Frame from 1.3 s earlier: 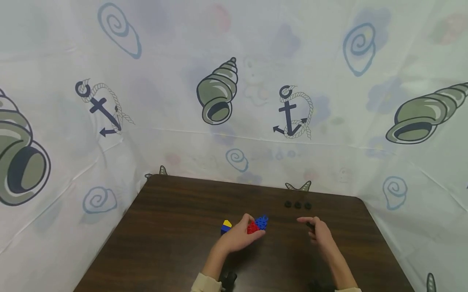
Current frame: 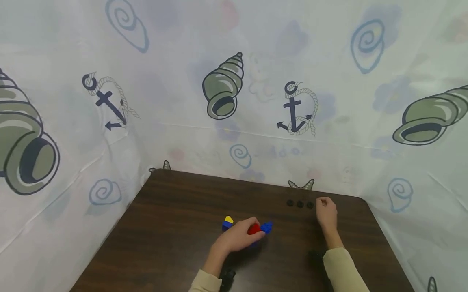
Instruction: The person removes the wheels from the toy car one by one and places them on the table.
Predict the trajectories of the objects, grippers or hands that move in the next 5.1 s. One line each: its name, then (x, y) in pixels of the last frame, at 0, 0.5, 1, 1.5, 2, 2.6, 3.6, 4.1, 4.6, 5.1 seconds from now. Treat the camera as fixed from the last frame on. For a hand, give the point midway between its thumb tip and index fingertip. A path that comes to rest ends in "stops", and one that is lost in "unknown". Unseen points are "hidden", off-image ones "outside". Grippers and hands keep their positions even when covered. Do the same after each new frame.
red and blue toy car body: (258, 229) (243, 210) (240, 205) (240, 206) (243, 211) (240, 209) (242, 210) (244, 199) (251, 199) hidden
yellow and blue block piece: (228, 222) hidden hidden hidden (254, 199) (251, 201) (251, 203) (252, 196) (260, 198) hidden
left hand: (256, 230) (236, 210) (235, 204) (235, 204) (237, 209) (234, 205) (237, 206) (238, 200) (244, 198) unknown
right hand: (307, 197) (242, 215) (223, 219) (237, 205) (247, 192) (242, 200) (244, 205) (257, 211) (262, 216) unknown

